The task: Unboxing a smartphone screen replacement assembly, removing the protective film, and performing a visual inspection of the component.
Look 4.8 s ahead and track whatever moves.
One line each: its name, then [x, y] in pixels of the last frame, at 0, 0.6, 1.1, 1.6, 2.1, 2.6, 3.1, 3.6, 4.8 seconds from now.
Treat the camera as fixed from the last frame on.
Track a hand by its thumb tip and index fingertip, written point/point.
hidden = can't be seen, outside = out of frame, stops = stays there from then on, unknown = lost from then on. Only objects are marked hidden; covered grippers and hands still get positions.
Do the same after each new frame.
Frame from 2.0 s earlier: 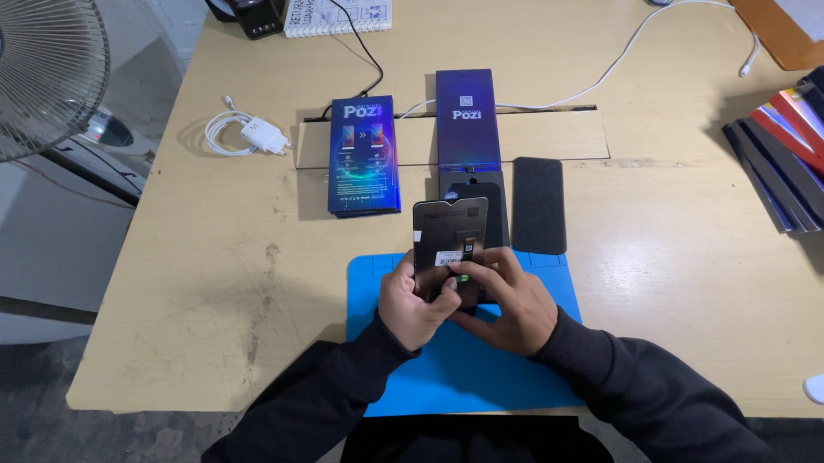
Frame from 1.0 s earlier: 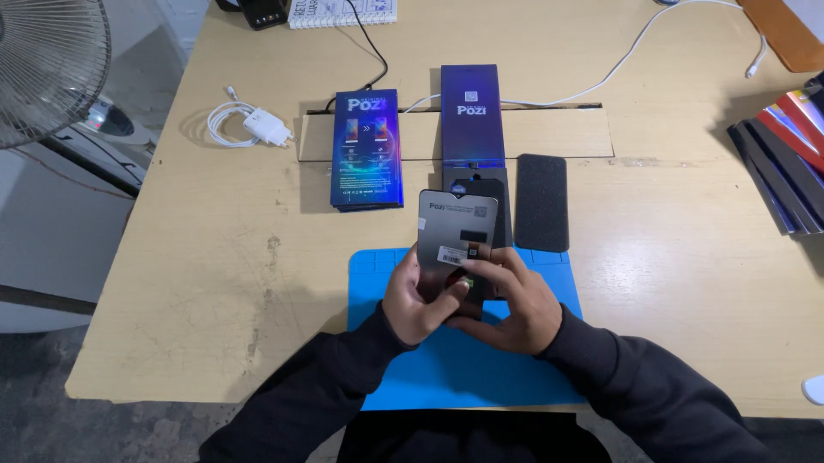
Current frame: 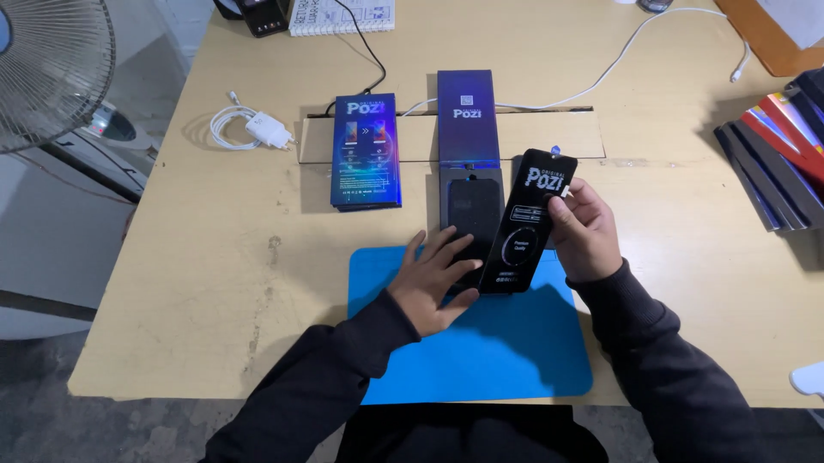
phone screen with dark metallic back: [528, 221] [495, 215] [476, 228] [471, 234] [475, 233] [475, 233] hidden hidden hidden
blue Pozi flip-lid box: [470, 177] [470, 177] [470, 177] [470, 177] [470, 177] [470, 177] [470, 177] [470, 177] [474, 195]
black foam sheet: [518, 167] [518, 167] [518, 167] [518, 167] [532, 200] [540, 190] [475, 244] [474, 233] [475, 234]
left hand: [478, 288]/[477, 267] [466, 276]/[462, 234] [453, 275]/[455, 252] [462, 281]/[458, 258] [465, 287]/[461, 263] [467, 272]/[467, 237] [455, 254]/[464, 214] [471, 263]/[462, 243] [462, 266]/[466, 233]
right hand: [552, 203]/[548, 183] [516, 196]/[534, 164] [489, 221]/[508, 173] [484, 221]/[497, 182] [527, 205]/[556, 175] [551, 185]/[573, 145] [474, 248]/[482, 205] [479, 261]/[473, 231] [481, 188]/[495, 168]

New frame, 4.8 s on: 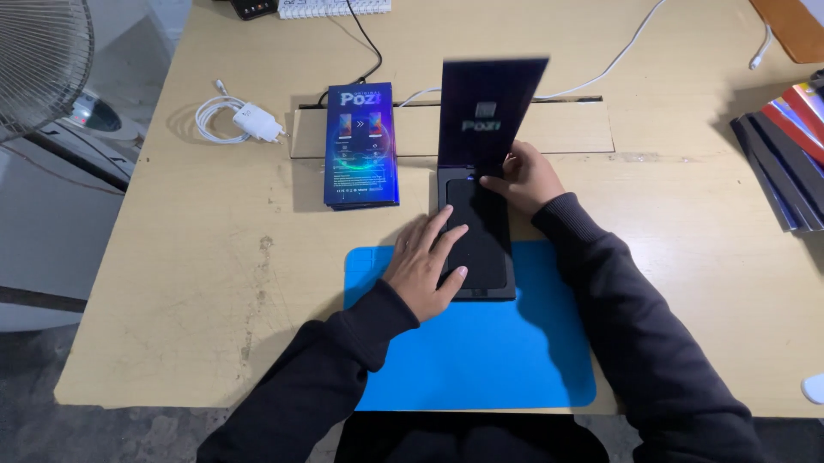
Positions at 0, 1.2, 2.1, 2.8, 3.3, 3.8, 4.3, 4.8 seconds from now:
blue Pozi flip-lid box: [476, 193] [480, 226] outside outside hidden hidden hidden hidden
blue Pozi flip-lid box: [360, 143] [360, 143] [360, 143] [360, 143] [360, 151] [433, 164] [467, 220] [474, 236]
left hand: [463, 269]/[467, 233] [440, 248]/[445, 217] [449, 274]/[477, 254] [431, 244]/[434, 234] [394, 212]/[351, 190] [377, 230]/[379, 184] [425, 251]/[442, 232] [446, 260]/[431, 260]
right hand: [483, 182]/[498, 161] [473, 223]/[513, 165] [748, 140]/outside [629, 174]/[631, 137] [516, 240]/[516, 224] [485, 258]/[493, 197] [491, 291]/[471, 250] [498, 305]/[483, 279]

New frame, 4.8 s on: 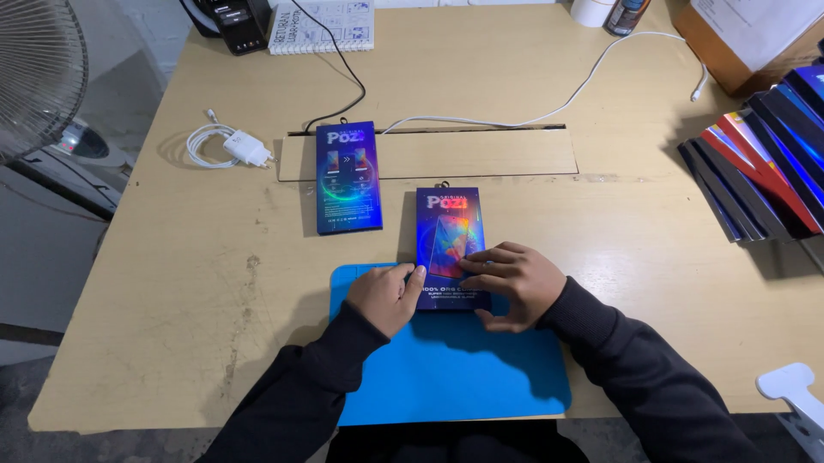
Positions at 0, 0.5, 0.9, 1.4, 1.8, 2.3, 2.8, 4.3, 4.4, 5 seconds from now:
blue Pozi flip-lid box: [452, 248] [450, 245] [447, 235] [446, 195] [447, 194] [452, 189] stops
black foam sheet: hidden hidden [449, 252] [449, 252] [449, 252] [449, 251] [510, 219] [510, 195] stops
phone screen with red back: hidden hidden hidden hidden hidden hidden [451, 250] [461, 247] [459, 247] [495, 211]
clear Pozi-printed protective film: hidden hidden hidden hidden hidden hidden [451, 250] [461, 247] [459, 247] [495, 211]
left hand: [427, 271]/[414, 273] [415, 268]/[411, 280] [411, 269]/[417, 261] [427, 295]/[426, 262] [429, 294]/[428, 264] [433, 295]/[430, 264] [437, 301]/[430, 262] [443, 301]/[425, 262] [439, 291]/[425, 261] [436, 277]/[437, 245]
right hand: [476, 311]/[461, 287] [478, 297]/[456, 274] [481, 173]/[498, 167] [453, 208]/[456, 185] [449, 219]/[458, 175] [446, 233]/[447, 197] [527, 189]/[513, 171] [489, 206]/[487, 191] [483, 211]/[486, 188] [538, 181]/[539, 153]

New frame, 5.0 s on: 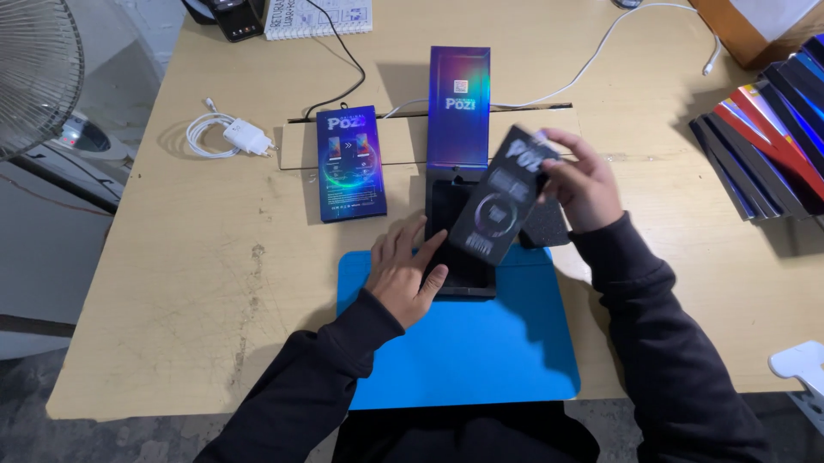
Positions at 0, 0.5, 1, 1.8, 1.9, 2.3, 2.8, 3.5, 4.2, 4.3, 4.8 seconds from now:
phone screen with red back: [503, 195] [429, 210] [435, 214] [429, 197] [429, 197] [428, 217] [455, 265] [464, 258] [434, 223] [428, 216] [436, 215]
clear Pozi-printed protective film: [503, 195] [429, 210] [436, 218] [441, 249] [442, 253] [438, 234] [457, 234] [463, 237] [437, 224] [430, 217] [436, 215]
left hand: [445, 264]/[445, 231] [390, 233]/[382, 204] [401, 241]/[395, 211] [404, 252]/[379, 188] [397, 248]/[376, 188] [399, 237]/[400, 201] [410, 242]/[423, 234] [406, 231]/[427, 225] [384, 225]/[398, 214] [373, 222]/[391, 210] [382, 229]/[402, 206]
right hand: [547, 164]/[548, 134] [494, 201]/[500, 196] [481, 229]/[482, 240] [515, 237]/[516, 239] [501, 247]/[504, 249] [510, 221]/[513, 229] [523, 208]/[518, 213] [528, 204]/[524, 210] [554, 181]/[540, 191] [565, 173]/[557, 182] [427, 282]/[414, 247]

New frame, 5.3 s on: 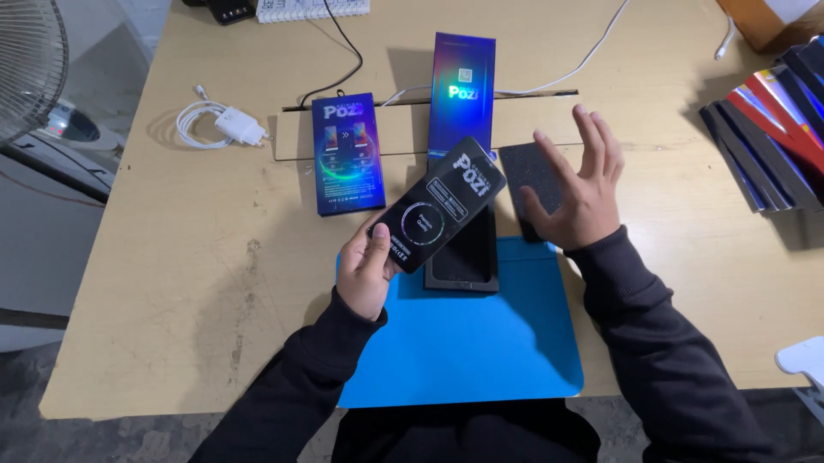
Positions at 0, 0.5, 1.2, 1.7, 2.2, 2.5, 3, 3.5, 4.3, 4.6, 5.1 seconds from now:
phone screen with red back: [438, 206] [469, 260] [446, 223] [452, 227] [457, 230] [452, 227] [433, 221] [439, 220] [461, 194] stops
left hand: [380, 232]/[395, 210] [418, 247]/[454, 268] [434, 264]/[435, 218] [440, 270]/[439, 224] [441, 269]/[446, 230] [441, 268]/[443, 227] [439, 269]/[421, 207] [453, 288]/[420, 207] [448, 265]/[460, 293] [449, 270]/[458, 287] [461, 274]/[453, 265]
right hand: [528, 187]/[532, 135] [499, 243]/[509, 233] [460, 247]/[459, 210] [458, 260]/[459, 226] [466, 248]/[465, 238] [466, 251]/[469, 221] [485, 308]/[478, 245] [458, 266]/[459, 216] [475, 237]/[477, 197] [468, 242]/[473, 202] [458, 253]/[472, 206]

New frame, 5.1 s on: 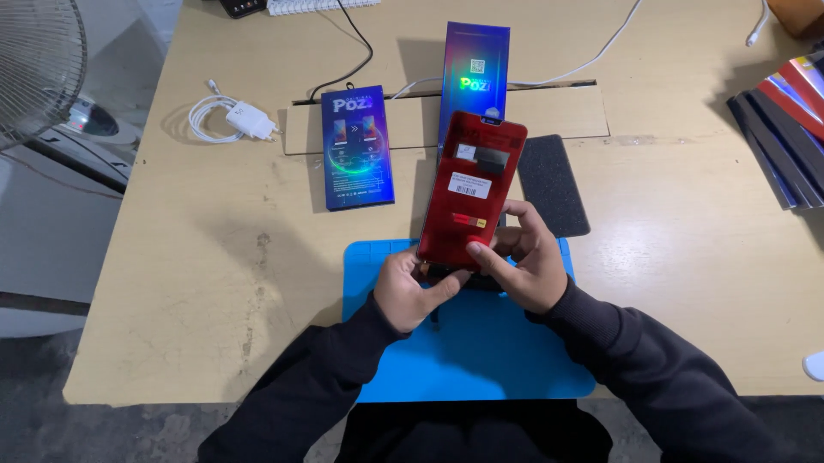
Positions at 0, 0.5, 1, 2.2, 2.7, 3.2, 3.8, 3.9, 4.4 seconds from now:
phone screen with red back: [471, 192] [514, 153] [527, 143] [460, 209] [463, 208] [435, 219] [443, 227] [443, 228] [436, 224]
left hand: [468, 270]/[461, 260] [467, 276]/[461, 243] [479, 303]/[484, 285] [467, 277]/[481, 274] [479, 309]/[467, 266] [437, 259]/[422, 212] [456, 268]/[432, 215] [455, 266]/[428, 214] [451, 254]/[421, 213]
right hand: [466, 248]/[481, 201] [507, 205]/[525, 167] [527, 179]/[542, 153] [487, 228]/[473, 216] [491, 242]/[480, 219] [470, 249]/[482, 207] [465, 255]/[468, 251] stops

